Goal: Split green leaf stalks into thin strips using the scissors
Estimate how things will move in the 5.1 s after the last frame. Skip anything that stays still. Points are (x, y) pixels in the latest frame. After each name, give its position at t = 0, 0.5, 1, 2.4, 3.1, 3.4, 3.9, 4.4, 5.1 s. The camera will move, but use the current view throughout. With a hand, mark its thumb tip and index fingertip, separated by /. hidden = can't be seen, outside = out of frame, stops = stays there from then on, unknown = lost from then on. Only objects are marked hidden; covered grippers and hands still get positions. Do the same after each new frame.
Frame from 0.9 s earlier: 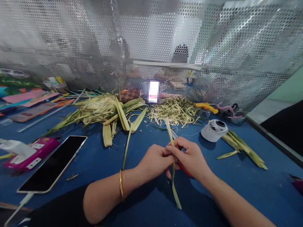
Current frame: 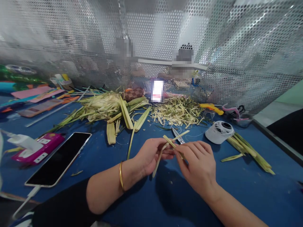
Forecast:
thin pale green leaf strips: (169, 143) (169, 142) (174, 145) (178, 148) (171, 144) (172, 143) (167, 141) (172, 143) (175, 144)
left hand: (172, 141)/(176, 143) (177, 142)/(176, 146) (177, 143)/(178, 146) (185, 156)/(181, 160) (174, 143)/(174, 146) (179, 144)/(175, 147) (173, 138)/(171, 142) (174, 139)/(173, 142) (177, 142)/(175, 146)
right hand: (177, 150)/(174, 153) (169, 161)/(159, 155) (179, 143)/(177, 146) (180, 144)/(181, 152) (182, 149)/(176, 145) (179, 149)/(175, 148) (176, 157)/(168, 149) (180, 141)/(179, 145) (183, 145)/(179, 146)

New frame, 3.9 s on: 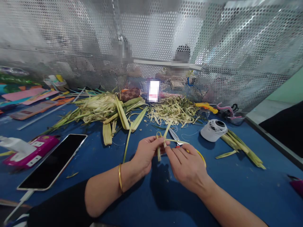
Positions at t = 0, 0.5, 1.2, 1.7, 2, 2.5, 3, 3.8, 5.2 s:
thin pale green leaf strips: (162, 141) (168, 142) (170, 143) (170, 144) (170, 146) (174, 160) (176, 155) (174, 151) (164, 142)
left hand: (168, 138)/(167, 141) (170, 138)/(168, 142) (172, 141)/(170, 145) (172, 148)/(174, 148) (172, 150)/(175, 151) (173, 164)/(175, 169) (182, 163)/(177, 167) (180, 158)/(177, 165) (171, 138)/(170, 144)
right hand: (172, 156)/(164, 149) (175, 140)/(175, 144) (177, 143)/(174, 145) (178, 146)/(180, 155) (177, 147)/(180, 156) (171, 148)/(175, 155) (180, 136)/(181, 143) (174, 142)/(177, 148) (171, 153)/(169, 146)

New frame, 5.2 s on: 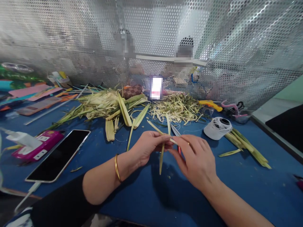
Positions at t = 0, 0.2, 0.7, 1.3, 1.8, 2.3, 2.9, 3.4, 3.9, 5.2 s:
thin pale green leaf strips: (167, 139) (168, 139) (174, 146) (175, 149) (180, 157) (182, 161) (174, 149) (167, 142) (167, 141) (179, 160)
left hand: (173, 135)/(172, 141) (172, 133)/(171, 141) (180, 142)/(174, 150) (178, 151)/(176, 155) (183, 158)/(182, 168) (189, 158)/(179, 167) (178, 147)/(176, 154) (177, 144)/(176, 144) (175, 140)/(173, 142) (183, 156)/(183, 164)
right hand: (173, 150)/(171, 143) (176, 144)/(176, 149) (178, 137)/(178, 145) (185, 134)/(187, 141) (175, 145)/(178, 152) (180, 138)/(180, 144) (187, 137)/(184, 134) (169, 161)/(162, 157) (177, 143)/(177, 149) (174, 144)/(175, 150)

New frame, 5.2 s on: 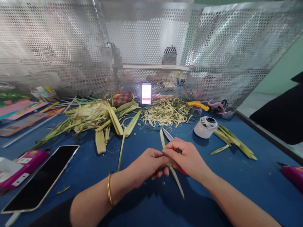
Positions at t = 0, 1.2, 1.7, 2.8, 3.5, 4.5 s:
thin pale green leaf strips: (170, 164) (160, 145) (159, 147) (159, 144) (167, 149) (166, 155)
left hand: (173, 160)/(175, 168) (168, 149)/(168, 149) (167, 149)/(166, 148) (164, 143)/(161, 151) (170, 152)/(168, 157) (169, 152)/(167, 162)
right hand: (165, 149)/(167, 154) (160, 162)/(158, 163) (160, 168)/(156, 168) (165, 150)/(169, 160) (166, 144)/(170, 152) (166, 144)/(169, 150)

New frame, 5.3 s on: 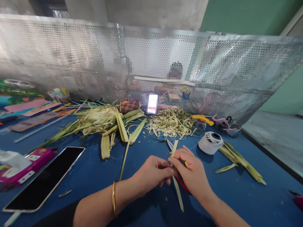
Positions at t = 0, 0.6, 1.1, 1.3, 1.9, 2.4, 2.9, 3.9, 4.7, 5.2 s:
thin pale green leaf strips: (173, 168) (171, 145) (172, 147) (175, 151) (170, 146) (169, 148) (176, 153) (174, 147) (173, 153) (169, 144)
left hand: (177, 170)/(173, 180) (173, 141)/(175, 145) (175, 144)/(177, 147) (177, 148)/(178, 151) (171, 142)/(175, 146) (173, 146)/(173, 149) (180, 152)/(180, 159) (172, 146)/(180, 147) (178, 151)/(179, 150) (173, 146)/(173, 146)
right hand: (169, 157)/(171, 166) (174, 144)/(170, 146) (179, 150)/(174, 152) (178, 151)/(173, 154) (178, 153)/(175, 147) (174, 162)/(166, 159) (177, 147)/(180, 156) (183, 149)/(177, 149) (182, 148)/(177, 148) (174, 155)/(175, 163)

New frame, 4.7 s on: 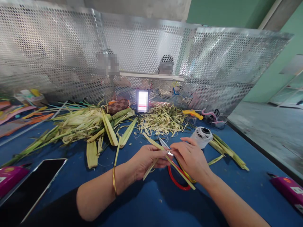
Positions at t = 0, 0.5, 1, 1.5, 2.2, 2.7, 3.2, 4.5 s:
thin pale green leaf strips: (165, 154) (160, 145) (164, 158) (168, 162) (161, 156) (162, 151) (163, 150) (163, 148)
left hand: (170, 152)/(171, 151) (165, 147)/(165, 147) (171, 153)/(171, 161) (172, 162)/(167, 173) (168, 150)/(171, 155) (171, 150)/(173, 152) (170, 152)/(170, 152) (166, 150)/(166, 149)
right hand: (174, 149)/(169, 150) (166, 157)/(168, 164) (172, 150)/(170, 151) (172, 149)/(170, 154) (168, 158)/(162, 158) (167, 157)/(163, 155) (165, 160)/(159, 157) (169, 153)/(166, 156)

